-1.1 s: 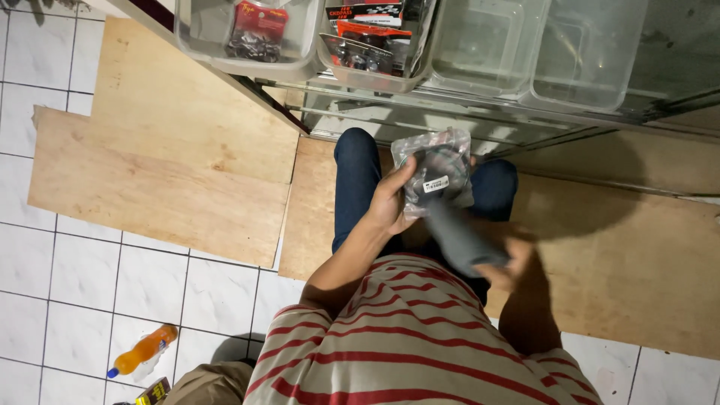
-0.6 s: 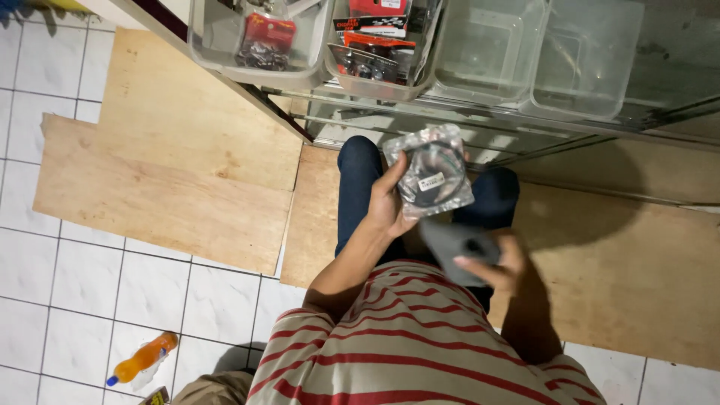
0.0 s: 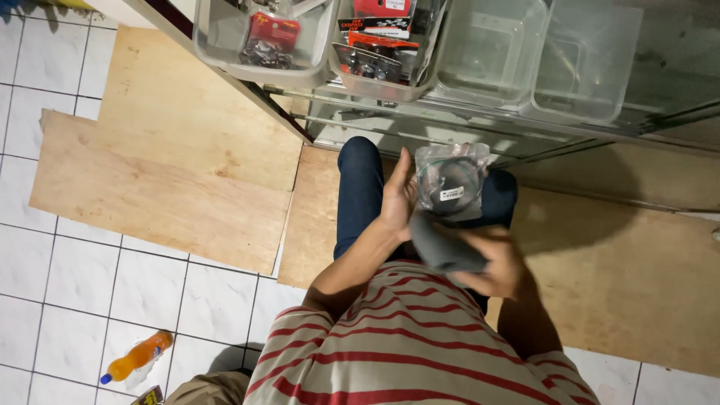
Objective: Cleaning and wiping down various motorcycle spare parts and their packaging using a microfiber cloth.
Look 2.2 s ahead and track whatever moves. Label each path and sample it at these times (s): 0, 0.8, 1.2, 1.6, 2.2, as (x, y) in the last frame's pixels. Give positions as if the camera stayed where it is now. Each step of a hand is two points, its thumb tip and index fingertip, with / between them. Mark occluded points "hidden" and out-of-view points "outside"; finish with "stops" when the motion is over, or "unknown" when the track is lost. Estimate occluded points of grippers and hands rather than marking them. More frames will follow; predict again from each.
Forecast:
clear plastic packet with coiled black cable: (452, 181) (463, 189) (455, 171) (447, 173) (429, 162)
gray microfiber cloth: (443, 244) (523, 189) (429, 211) (475, 235) (455, 223)
left hand: (404, 149)/(456, 154) (429, 158)/(472, 148) (416, 144)/(466, 133) (398, 144)/(464, 153) (427, 166)/(455, 150)
right hand: (440, 254)/(436, 212) (513, 197)/(514, 188) (429, 236)/(433, 202) (464, 252)/(455, 214) (437, 249)/(451, 206)

